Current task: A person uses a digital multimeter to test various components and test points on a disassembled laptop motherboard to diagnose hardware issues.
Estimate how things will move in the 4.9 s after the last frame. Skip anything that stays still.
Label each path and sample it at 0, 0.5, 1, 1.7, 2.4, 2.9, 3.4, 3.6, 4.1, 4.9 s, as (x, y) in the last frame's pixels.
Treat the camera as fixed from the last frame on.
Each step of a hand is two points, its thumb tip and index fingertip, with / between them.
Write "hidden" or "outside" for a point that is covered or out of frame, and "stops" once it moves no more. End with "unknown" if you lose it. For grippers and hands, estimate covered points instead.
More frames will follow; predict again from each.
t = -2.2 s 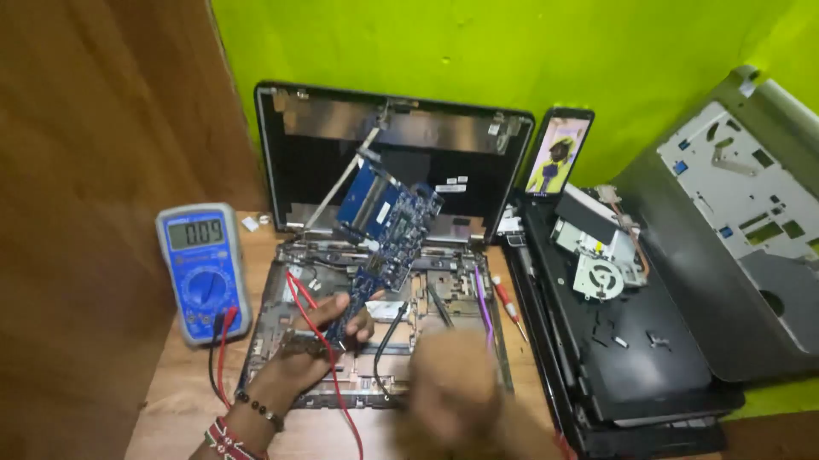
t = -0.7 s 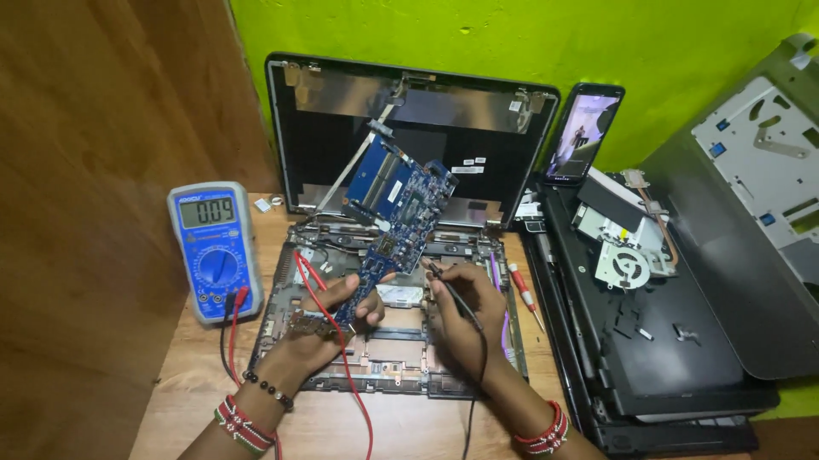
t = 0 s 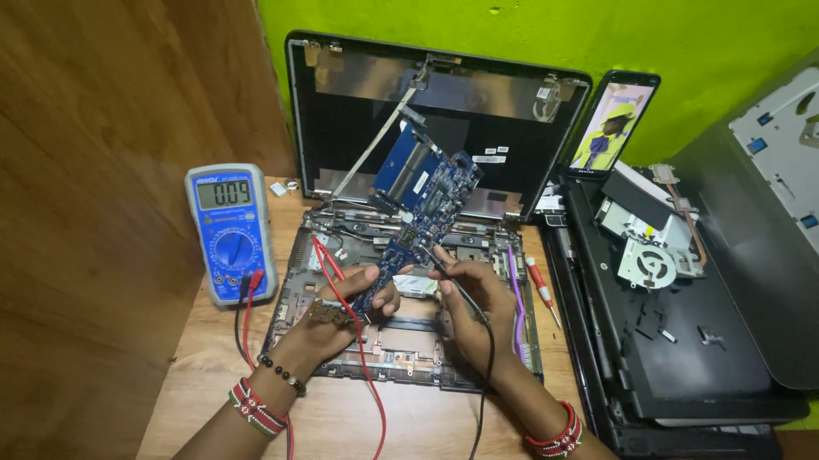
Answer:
left hand: (376, 267)/(379, 295) (384, 269)/(382, 300) (385, 276)/(403, 289) (387, 277)/(410, 285) (385, 274)/(400, 294) (385, 275)/(398, 294) stops

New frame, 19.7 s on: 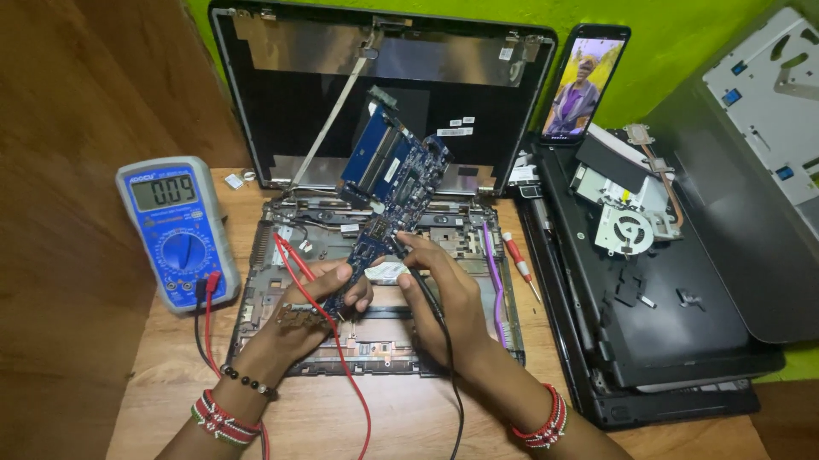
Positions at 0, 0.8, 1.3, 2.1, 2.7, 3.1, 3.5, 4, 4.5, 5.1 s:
black multimeter probe: (413, 270) (421, 273) (424, 271) (433, 267) (434, 264) (444, 257) (442, 257) (443, 259) stops
left hand: (350, 266)/(355, 294) (348, 268)/(368, 286) (348, 267)/(361, 291) (343, 261)/(348, 296) (340, 260)/(347, 293) (341, 260)/(347, 291) (333, 259)/(354, 286) (332, 264)/(371, 275) (335, 263)/(362, 285) (344, 266)/(351, 302)
right hand: (404, 273)/(403, 262) (407, 265)/(411, 259) (411, 265)/(413, 258) (419, 258)/(422, 256) (421, 255)/(424, 252) (431, 252)/(434, 245) (429, 254)/(431, 246) stops

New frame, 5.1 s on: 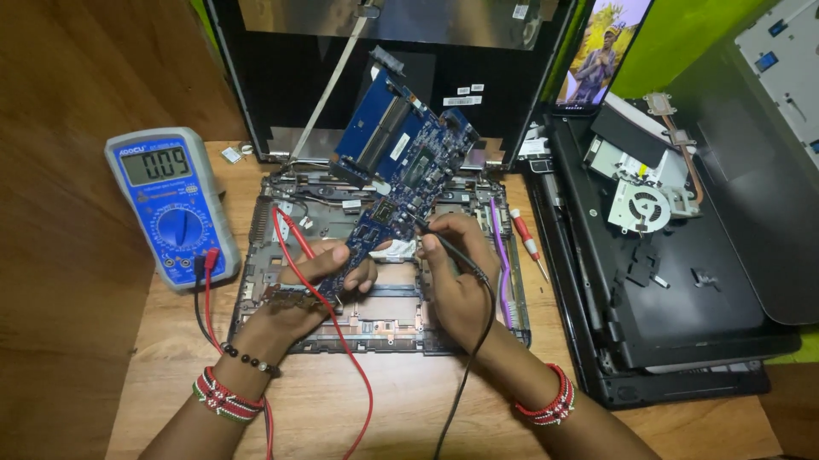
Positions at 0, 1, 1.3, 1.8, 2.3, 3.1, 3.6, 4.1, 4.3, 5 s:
blue laptop motherboard: (402, 158) (404, 160) (406, 157) (401, 153) (399, 156) (369, 157) (366, 156) (375, 147) stops
black multimeter probe: (444, 243) (439, 236) (437, 239) (435, 240) (436, 242) (371, 296) (182, 172) (220, 180) (234, 179) (236, 181)
red multimeter probe: (296, 233) (296, 231) (298, 231) (294, 230) (296, 231) (276, 232) (294, 227) stops
blue digital multimeter: (174, 208) (174, 208) (174, 208) (174, 208) (174, 208) (174, 208) (174, 208) (181, 208) (196, 202) (198, 201)
left hand: (344, 245)/(352, 282) (352, 242)/(361, 267) (350, 241)/(360, 269) (348, 241)/(355, 270) (348, 240)/(358, 277) (330, 231)/(338, 250) (331, 217)/(361, 217) (339, 210)/(380, 219) stops
right hand: (431, 233)/(431, 230) (425, 229)/(429, 224) (423, 227)/(428, 222) (427, 228)/(429, 223) (422, 230)/(423, 226) (371, 287)/(340, 264) (86, 234)/(170, 140) (128, 236)/(219, 146) (149, 232)/(232, 153) (156, 226)/(234, 149)

